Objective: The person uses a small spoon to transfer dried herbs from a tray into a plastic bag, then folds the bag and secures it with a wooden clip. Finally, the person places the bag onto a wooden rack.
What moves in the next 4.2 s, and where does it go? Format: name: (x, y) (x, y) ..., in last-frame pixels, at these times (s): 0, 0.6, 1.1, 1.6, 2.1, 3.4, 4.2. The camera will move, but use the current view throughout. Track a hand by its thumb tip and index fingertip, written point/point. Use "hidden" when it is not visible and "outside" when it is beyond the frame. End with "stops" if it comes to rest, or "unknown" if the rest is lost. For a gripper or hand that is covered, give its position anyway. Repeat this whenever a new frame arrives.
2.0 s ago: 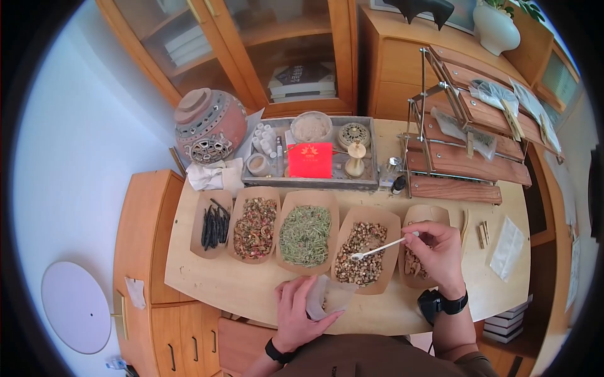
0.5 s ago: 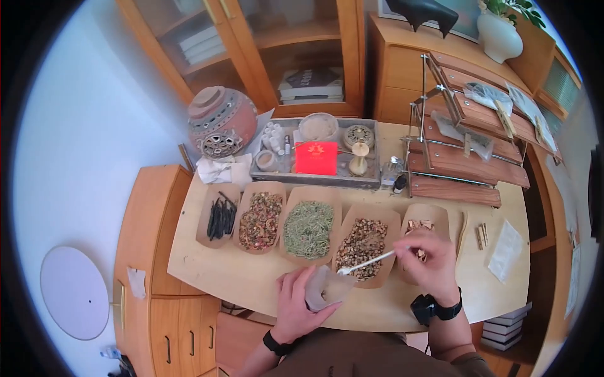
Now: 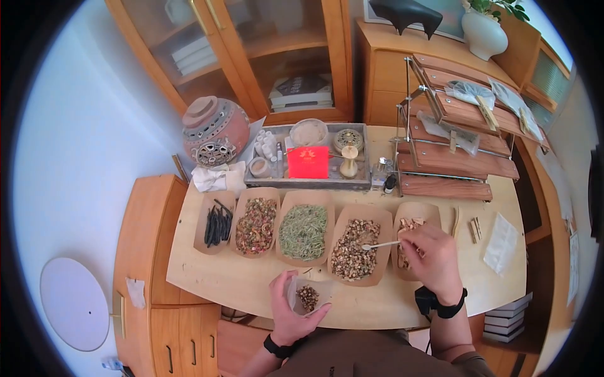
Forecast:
small white spoon: (384, 245) (366, 260) stops
translucent plastic bag with herbs: (310, 296) (299, 297) (285, 299) (314, 292) (320, 282) (308, 276) (332, 311)
left hand: (328, 306)/(286, 273) (320, 308)/(271, 274) (326, 300)/(301, 280) (317, 310)/(303, 277) (308, 302)/(307, 285) (277, 291)/(297, 277) (322, 313)/(322, 305)
right hand: (407, 242)/(405, 237) (372, 285)/(377, 273) (335, 320)/(336, 292) (341, 307)/(340, 290) (341, 303)/(340, 298) (314, 317)/(309, 293) (350, 304)/(347, 298)

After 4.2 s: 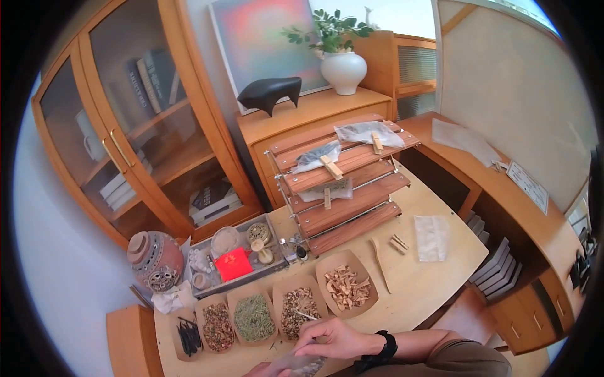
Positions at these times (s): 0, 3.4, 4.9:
translucent plastic bag with herbs: (297, 365) (389, 177) (389, 177)
empty translucent plastic bag: (431, 238) (432, 238) (266, 323)
left hand: (285, 369)/(284, 363) (282, 362)/(280, 360) (260, 363)/(262, 352)
right hand: (301, 354)/(296, 351) (432, 266)/(434, 245) (281, 285)/(275, 284)

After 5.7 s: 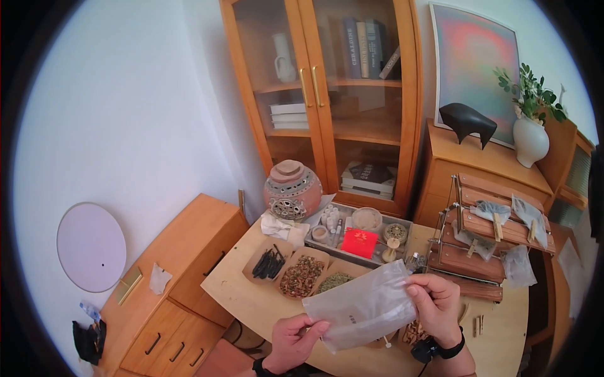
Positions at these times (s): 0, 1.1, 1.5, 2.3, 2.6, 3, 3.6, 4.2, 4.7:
empty translucent plastic bag: (361, 307) (322, 295) (313, 307) (322, 304) (324, 304) (324, 303) (322, 306) stops
left hand: (324, 325)/(327, 325) (313, 340)/(316, 335) (338, 344)/(339, 342) (340, 342)/(334, 331) (339, 339)/(336, 328) (338, 338)/(337, 330) (339, 338)/(331, 331) (334, 338)/(327, 330) (334, 340)/(329, 331)
right hand: (408, 286)/(404, 281) (355, 344)/(353, 321) (342, 354)/(343, 331) (347, 347)/(341, 330) (351, 344)/(344, 327) (352, 342)/(346, 328) (353, 342)/(344, 330) (349, 349)/(343, 332) (352, 344)/(342, 331)

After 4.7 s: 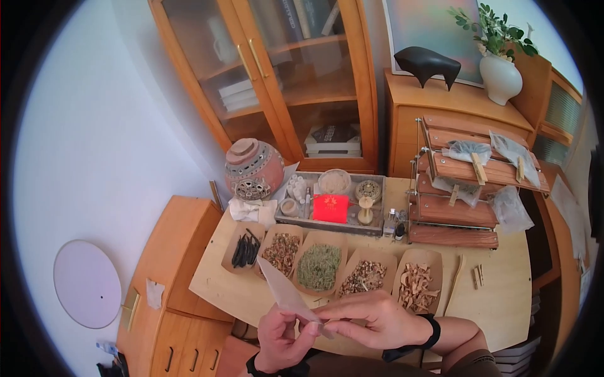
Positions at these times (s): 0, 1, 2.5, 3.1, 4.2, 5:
empty translucent plastic bag: (288, 294) (280, 316) (382, 321) (354, 318) (339, 342) (337, 352)
left hand: (314, 324)/(307, 315) (286, 325)/(276, 316) (339, 335)/(337, 316) (311, 329)/(306, 294) (331, 365)/(325, 326) (319, 349)/(332, 334)
right hand: (330, 328)/(316, 315) (295, 328)/(288, 319) (433, 331)/(431, 320) (376, 354)/(377, 337) (349, 357)/(346, 357) (351, 359)/(341, 338)

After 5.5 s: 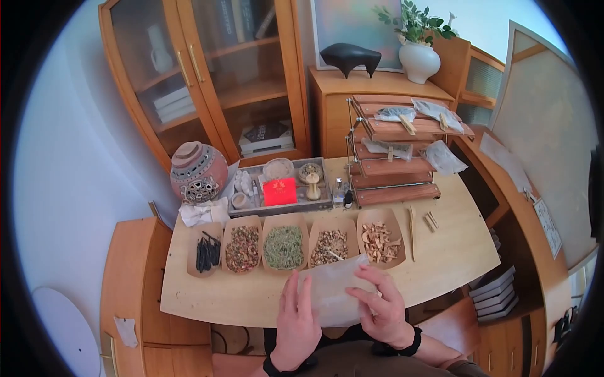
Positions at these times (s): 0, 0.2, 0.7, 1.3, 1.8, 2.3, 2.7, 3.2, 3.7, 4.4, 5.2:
empty translucent plastic bag: (335, 292) (341, 285) (337, 287) (341, 289) (334, 297) (351, 310) (351, 307) (340, 310) (340, 311) (352, 308) (353, 303)
left hand: (310, 308)/(307, 277) (312, 306)/(312, 277) (316, 307)/(317, 280) (314, 313)/(328, 289) (312, 313)/(325, 287) (357, 325)/(347, 293) (337, 321)/(343, 296) (325, 308)/(323, 287) (322, 308)/(325, 287) (327, 310)/(342, 292) (328, 307)/(340, 291)
right hand: (360, 301)/(350, 289) (365, 291)/(367, 264) (361, 294)/(357, 271) (362, 291)/(366, 263) (350, 303)/(346, 277) (363, 296)/(356, 287) (366, 293)/(360, 284) (355, 300)/(349, 292) unknown

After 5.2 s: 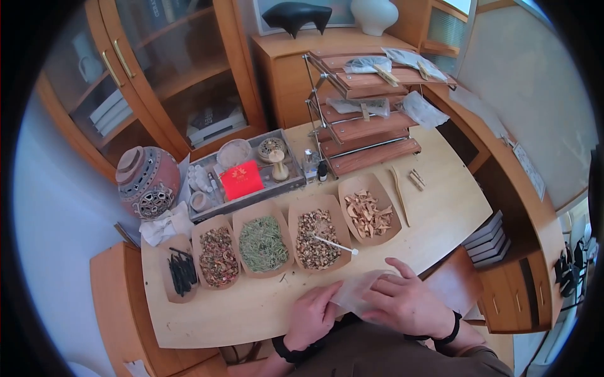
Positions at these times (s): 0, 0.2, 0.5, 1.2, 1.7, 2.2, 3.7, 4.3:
small white spoon: (334, 244) (334, 244) (334, 244) (334, 244) (334, 244) (334, 244) (333, 241) (325, 235)
empty translucent plastic bag: (360, 293) (354, 297) (348, 302) (318, 303) (324, 298) (335, 288) (342, 292) (338, 296)
left hand: (331, 301)/(340, 281) (329, 303)/(338, 280) (324, 305)/(329, 289) (299, 306)/(302, 293) (298, 305)/(301, 296) (300, 302)/(306, 291) stops
right hand: (367, 312)/(365, 295) (358, 323)/(359, 301) (353, 330)/(350, 303) (332, 332)/(302, 302) (350, 319)/(341, 308) (370, 293)/(365, 289) (357, 249)/(353, 243) (346, 234)/(341, 228)

